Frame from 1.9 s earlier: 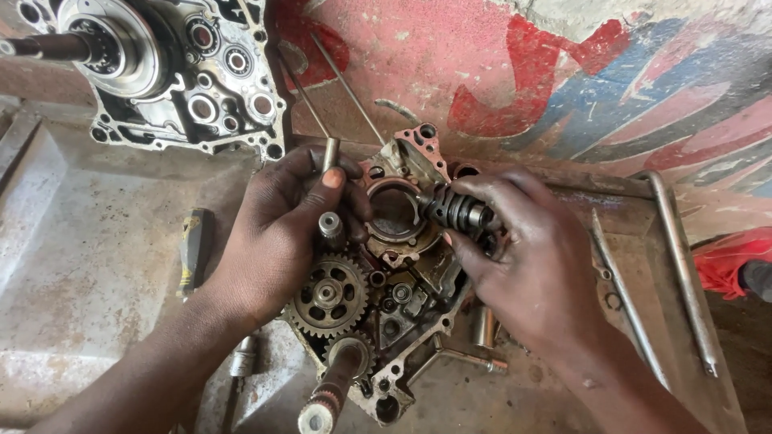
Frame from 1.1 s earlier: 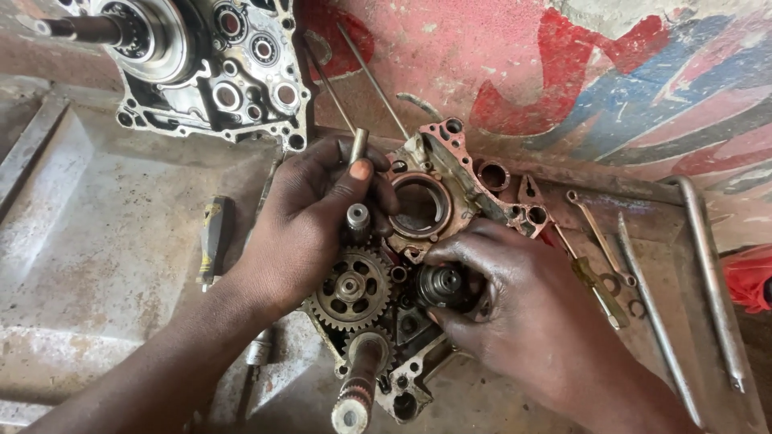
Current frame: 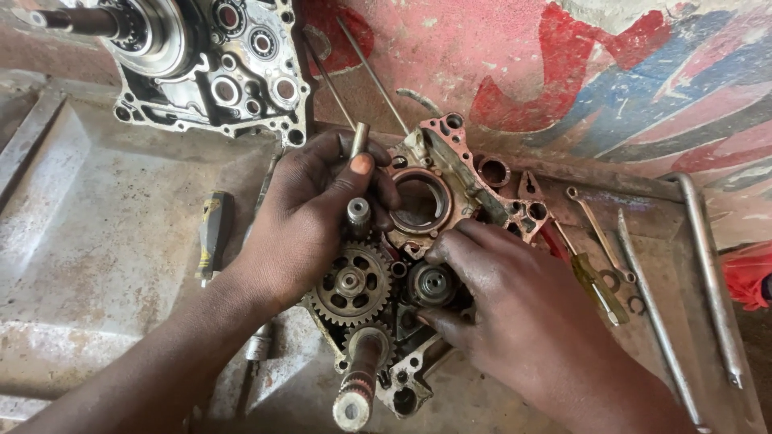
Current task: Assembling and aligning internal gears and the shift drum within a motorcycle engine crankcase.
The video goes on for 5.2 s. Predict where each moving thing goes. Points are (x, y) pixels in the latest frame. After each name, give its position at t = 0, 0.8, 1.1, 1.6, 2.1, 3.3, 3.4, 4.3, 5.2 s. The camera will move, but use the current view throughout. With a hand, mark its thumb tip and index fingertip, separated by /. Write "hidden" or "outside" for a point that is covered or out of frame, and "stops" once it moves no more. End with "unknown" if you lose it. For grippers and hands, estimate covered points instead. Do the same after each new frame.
short silver steel rod: (359, 142) (359, 143) (359, 143) (360, 143) (358, 143) (358, 143) (358, 144) (306, 181) (336, 189)
left hand: (372, 155)/(388, 165) (374, 154)/(390, 172) (373, 156)/(392, 163) (373, 154)/(389, 167) (371, 156)/(383, 170) (371, 156)/(385, 166) (370, 155)/(387, 166) (309, 196)/(304, 225) (333, 210)/(317, 220)
right hand: (426, 324)/(432, 254) (419, 321)/(400, 260) (408, 311)/(402, 247) (401, 306)/(406, 258) (395, 308)/(390, 264) (408, 314)/(398, 268) (407, 308)/(388, 266) (391, 308)/(391, 253) (403, 308)/(386, 258)

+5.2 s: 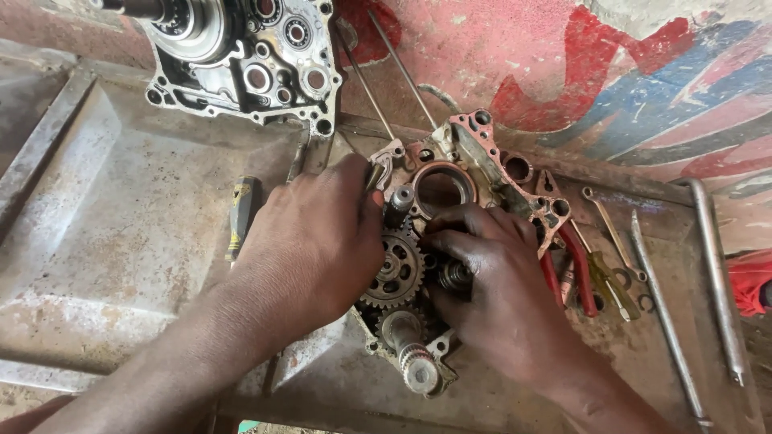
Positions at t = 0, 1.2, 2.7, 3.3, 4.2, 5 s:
short silver steel rod: (374, 177) (368, 171) (374, 172) (379, 148) (460, 231) hidden
left hand: (371, 198)/(353, 207) (370, 191)/(353, 199) (374, 193)/(357, 199) (384, 163)/(371, 172) (421, 278)/(437, 241) (444, 259)/(428, 244)
right hand: (430, 296)/(417, 247) (425, 295)/(417, 248) (423, 287)/(418, 233) (438, 296)/(427, 249) (443, 301)/(437, 252) (455, 307)/(458, 264)

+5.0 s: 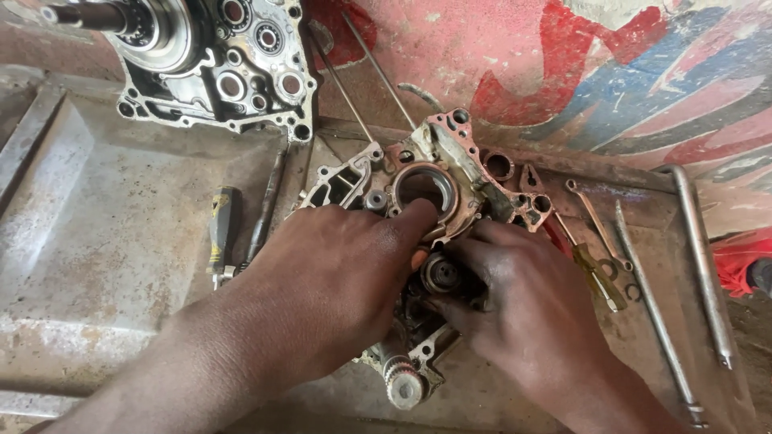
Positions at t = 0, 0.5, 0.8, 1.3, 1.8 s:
left hand: (423, 263)/(406, 247) (416, 267)/(408, 248) (414, 268)/(409, 247) (409, 269)/(408, 245) (393, 277)/(408, 241)
right hand: (439, 309)/(440, 265) (428, 303)/(440, 260) (435, 305)/(444, 266) (434, 309)/(458, 264) (428, 308)/(461, 274)

